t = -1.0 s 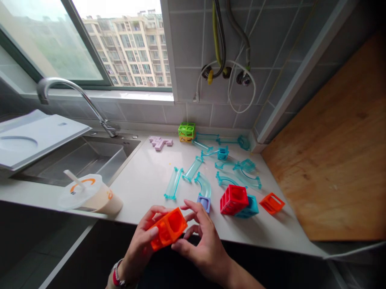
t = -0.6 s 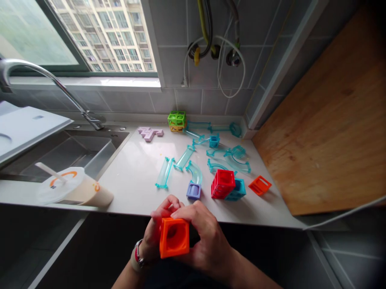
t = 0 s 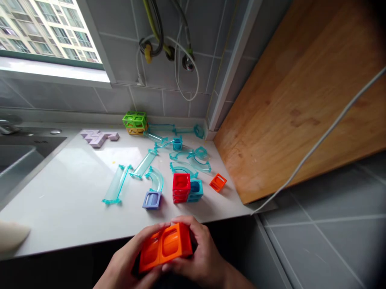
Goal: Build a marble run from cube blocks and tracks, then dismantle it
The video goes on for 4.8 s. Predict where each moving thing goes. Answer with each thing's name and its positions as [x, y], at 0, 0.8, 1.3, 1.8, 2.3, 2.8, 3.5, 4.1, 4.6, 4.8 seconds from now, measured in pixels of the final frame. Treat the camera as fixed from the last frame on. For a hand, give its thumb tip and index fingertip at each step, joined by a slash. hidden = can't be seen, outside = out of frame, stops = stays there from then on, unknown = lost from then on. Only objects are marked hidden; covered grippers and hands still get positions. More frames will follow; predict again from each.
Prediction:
orange double cube block: [165, 246] [170, 232] [111, 215] [133, 228] [159, 242] [154, 251] [153, 259] [158, 252] [113, 100] [143, 94]
orange single cube block: [218, 183] [218, 183] [218, 183] [218, 183] [193, 233] [189, 234] [190, 243] [190, 253] [141, 114] [153, 108]
left hand: [160, 267]/[161, 228] [166, 251]/[166, 219] [116, 232]/[109, 205] unknown
right hand: [161, 281]/[172, 224] [178, 256]/[185, 207] [204, 223]/[205, 199] [218, 186]/[222, 174] [197, 226]/[190, 221] [184, 249]/[183, 217] [175, 280]/[173, 232] [174, 276]/[167, 239] [225, 189]/[222, 185] [221, 189]/[218, 187]

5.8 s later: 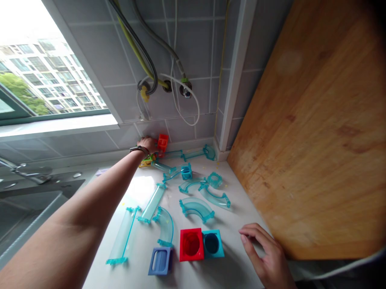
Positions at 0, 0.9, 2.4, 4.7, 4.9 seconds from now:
orange double cube block: [163, 142] [156, 144] stops
red cube block stack: [192, 244] [192, 244] [197, 249] [164, 145] [164, 145]
teal double cube block: [213, 244] [213, 244] [226, 243] stops
left hand: [163, 153]/[158, 143] [157, 144]/[153, 133] [204, 270]/[201, 234] [153, 287]/[147, 264] [156, 286]/[153, 255]
right hand: [246, 239]/[240, 236] [242, 237]/[238, 235] [229, 260]/[228, 224] [166, 151]/[168, 145] [168, 145]/[171, 136]

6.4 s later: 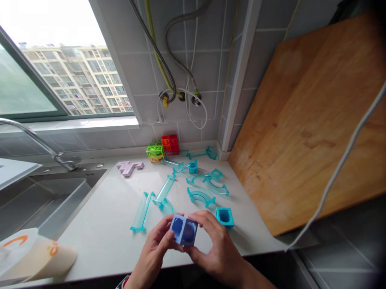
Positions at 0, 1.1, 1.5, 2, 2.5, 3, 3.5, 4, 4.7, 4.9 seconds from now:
teal double cube block: [224, 218] [224, 215] [222, 218] [214, 226] [219, 226] [214, 232] [213, 231] [214, 231] [225, 218] [218, 207]
purple cube block: [183, 230] [194, 232] [197, 234] [192, 235] [181, 220] [197, 141] [196, 147] stops
left hand: [173, 233]/[181, 218] [200, 235]/[195, 209] [199, 239]/[198, 223] [195, 241]/[194, 230] [187, 222]/[179, 205] [200, 144]/[197, 137] [197, 148]/[194, 144] [196, 150]/[193, 146] [185, 144]/[187, 146] [188, 197]/[189, 181]
right hand: [186, 251]/[184, 220] [234, 210]/[226, 205] [230, 213]/[225, 208] [222, 232]/[226, 215] [220, 233]/[224, 213] [219, 236]/[217, 214] [219, 238]/[215, 214] [220, 236]/[216, 213] [236, 217]/[229, 199] [227, 214]/[224, 190]

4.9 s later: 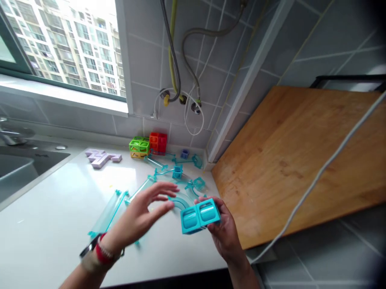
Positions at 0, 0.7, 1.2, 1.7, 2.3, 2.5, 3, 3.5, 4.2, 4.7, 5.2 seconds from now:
teal double cube block: [200, 217] [163, 270] [190, 237] [189, 237] [187, 243] [187, 242] [190, 241] [197, 227] [166, 264] [169, 280] [172, 237]
teal single cube block: [177, 172] [177, 172] [177, 172] [177, 172] [176, 168] [176, 167] [172, 172] [145, 251] outside outside [151, 269]
left hand: [175, 203]/[177, 186] [162, 288]/[163, 261] [150, 258]/[156, 248] [155, 224]/[161, 221] [181, 173]/[173, 169] [180, 171]/[173, 166] [175, 170]/[173, 165] [139, 258]/[138, 227] [131, 283]/[148, 256] outside/[150, 280] [152, 277]/[152, 242]
right hand: [211, 226]/[209, 201] outside/[174, 238] [192, 247]/[190, 227] [196, 242]/[195, 216] [195, 249]/[193, 218] [196, 251]/[194, 219] [197, 248]/[195, 218] [201, 241]/[201, 210] outside/[176, 234] outside/[178, 244] [167, 254]/[175, 215]

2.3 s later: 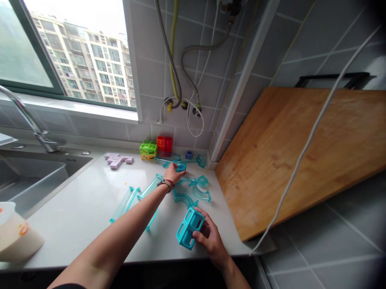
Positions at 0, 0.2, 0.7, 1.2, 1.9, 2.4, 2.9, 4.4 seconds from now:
teal double cube block: [190, 229] [190, 228] [192, 228] [197, 215] [170, 241] [172, 253] [175, 220] [176, 146]
teal single cube block: [181, 168] [181, 167] [177, 171] [154, 231] [141, 265] [144, 283] [159, 246] [174, 156]
left hand: [185, 172]/[178, 168] [184, 170]/[178, 166] [179, 168]/[177, 164] [150, 234]/[148, 212] [144, 250]/[157, 236] [148, 270]/[159, 253] [160, 251]/[160, 225] [153, 241]/[161, 241]
right hand: [196, 233]/[195, 210] [197, 234]/[196, 210] [198, 233]/[197, 209] [200, 224]/[202, 201] [172, 261]/[179, 219] [174, 275]/[181, 227] [171, 230]/[178, 203] [171, 158]/[172, 153]

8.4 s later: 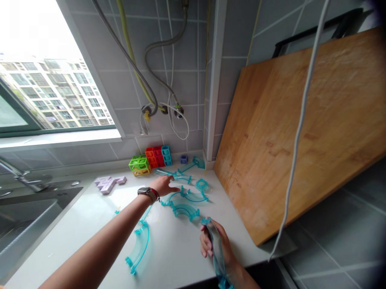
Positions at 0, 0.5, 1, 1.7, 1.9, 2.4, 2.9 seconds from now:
long translucent teal track: [217, 251] [211, 242] [218, 247] [209, 238] [209, 244] stops
right hand: [209, 221]/[202, 230] [208, 222]/[198, 228] [213, 220]/[204, 226] [212, 218]/[205, 211] [203, 227]/[202, 214] [216, 215]/[203, 215] [212, 219]/[202, 217]

